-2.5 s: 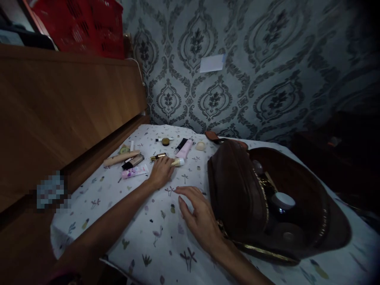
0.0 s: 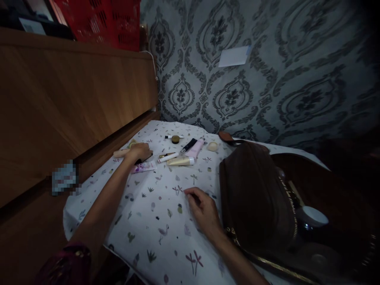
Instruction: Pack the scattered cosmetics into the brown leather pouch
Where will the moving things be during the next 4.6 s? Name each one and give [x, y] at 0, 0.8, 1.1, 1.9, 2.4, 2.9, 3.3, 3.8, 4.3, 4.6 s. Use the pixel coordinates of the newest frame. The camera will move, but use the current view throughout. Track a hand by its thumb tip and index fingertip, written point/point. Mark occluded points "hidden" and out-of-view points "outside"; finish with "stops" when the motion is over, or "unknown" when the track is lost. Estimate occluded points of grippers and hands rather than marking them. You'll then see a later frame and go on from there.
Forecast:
beige concealer with silver cap: hidden [142, 146] [143, 147] [191, 180] [184, 190] stops
long peach tube: [127, 152] [164, 147] [172, 145] stops
left hand: [150, 150]/[146, 151] [181, 152]/[182, 148] [145, 147]/[145, 147] [187, 180]/[187, 179] [181, 173]/[183, 171] [160, 157]/[167, 154] [146, 155]/[147, 152] [140, 155]/[144, 152] [137, 152]/[136, 154] [146, 168]/[151, 157]
right hand: [189, 195]/[183, 194] [188, 196]/[182, 194] [188, 196]/[182, 195] [194, 187]/[192, 181] [194, 186]/[193, 187] stops

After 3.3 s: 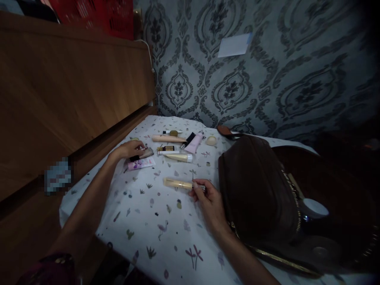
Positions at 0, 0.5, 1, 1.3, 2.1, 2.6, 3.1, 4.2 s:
white tube with black cap: [172, 131] [172, 131] [172, 131] [172, 131] [172, 131] [172, 131] [175, 131] [183, 141]
beige concealer with silver cap: [183, 184] [182, 184] [181, 185] [183, 184] [186, 184] [189, 180] stops
left hand: [144, 151]/[145, 148] [138, 151]/[142, 148] [134, 148]/[133, 150] [144, 165]/[149, 153] [169, 140]/[172, 139] [179, 143]/[179, 145] [173, 137]/[174, 136] [179, 142]/[177, 145]
right hand: [193, 181]/[192, 183] [193, 182]/[192, 183] [191, 181]/[192, 183] [193, 181]/[192, 184] [196, 182]/[195, 182] [198, 181]/[196, 181] [199, 182]/[197, 179] [199, 188]/[190, 182]

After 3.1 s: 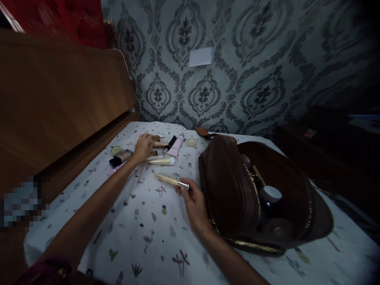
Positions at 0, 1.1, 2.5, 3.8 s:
white tube with black cap: [157, 136] [165, 145] [172, 185] [170, 185]
beige concealer with silver cap: [172, 181] [171, 182] [143, 178] [143, 178]
left hand: [155, 143]/[156, 141] [160, 147]/[159, 150] [161, 173]/[161, 175] [160, 171]/[163, 175]
right hand: [181, 185]/[179, 182] [182, 190]/[173, 186] [176, 188]/[174, 188] [175, 190]/[172, 191]

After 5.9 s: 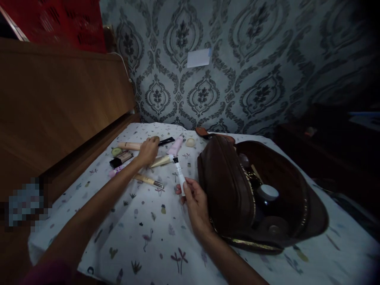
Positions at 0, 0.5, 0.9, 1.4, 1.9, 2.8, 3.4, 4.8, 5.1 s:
white tube with black cap: [180, 174] [171, 179] [171, 192] [175, 190] [240, 204] hidden hidden hidden hidden
left hand: [159, 147]/[162, 147] [180, 173]/[180, 177] [180, 189]/[177, 196] [178, 191]/[175, 194] [199, 177]/[202, 185] [219, 211]/[249, 217] [217, 211]/[251, 218] [194, 181]/[207, 168] [165, 165]/[169, 156]
right hand: [183, 181]/[180, 181] [181, 183]/[179, 186] [187, 182]/[181, 181] [185, 185]/[182, 187] [271, 218]/[265, 208] [255, 150]/[254, 151] [250, 153]/[250, 154] [225, 185]/[213, 177] [180, 219]/[167, 215]

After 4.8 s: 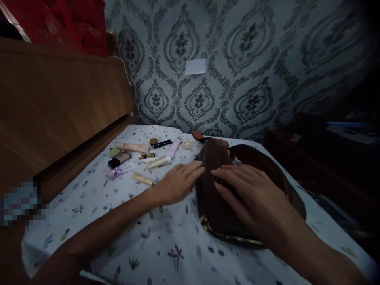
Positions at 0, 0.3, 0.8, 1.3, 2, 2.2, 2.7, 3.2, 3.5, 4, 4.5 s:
black tube with silver cap: [161, 144] [161, 144] [161, 144] [161, 144] [162, 142] [165, 145] [176, 152] [192, 137] [204, 137] [170, 148] [180, 180]
cream tube with white cap: [159, 162] [154, 161] [145, 159] [132, 156] [140, 157] stops
left hand: [191, 180]/[203, 169] [163, 166]/[167, 157] [150, 157]/[153, 153] [157, 160]/[156, 155] [161, 150]/[157, 146] [162, 151]/[159, 147] [169, 156]/[168, 154] [186, 144]/[185, 143] [201, 144]/[199, 143] [165, 155]/[164, 155] [173, 197]/[170, 192]
right hand: [219, 183]/[208, 176] [179, 213]/[167, 210] [158, 194]/[156, 194] [163, 197]/[160, 196] [166, 198]/[159, 198] [166, 197]/[159, 198] [167, 199]/[159, 198] [167, 200]/[158, 200] [168, 201]/[160, 204] [166, 197]/[159, 195] [177, 180]/[173, 179]

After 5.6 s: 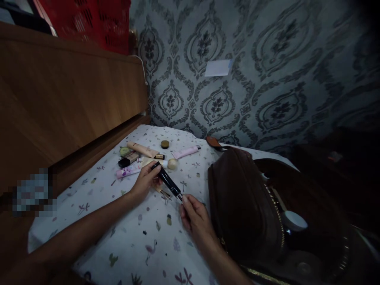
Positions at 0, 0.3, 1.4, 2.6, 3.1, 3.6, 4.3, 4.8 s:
black tube with silver cap: [169, 182] [169, 182] [171, 183] [170, 181] [172, 179] [172, 180] [183, 190] [194, 194]
left hand: [164, 166]/[160, 170] [163, 167]/[161, 170] [165, 168]/[161, 171] [174, 181]/[176, 180] [182, 195]/[183, 191] [179, 193]/[183, 185] [179, 196]/[187, 199] [180, 196]/[182, 189]
right hand: [182, 194]/[182, 207] [181, 197]/[180, 205] [185, 195]/[182, 209] [180, 198]/[181, 209] [180, 199]/[177, 209] [183, 196]/[178, 208] [186, 195]/[180, 192] [193, 192]/[192, 193]

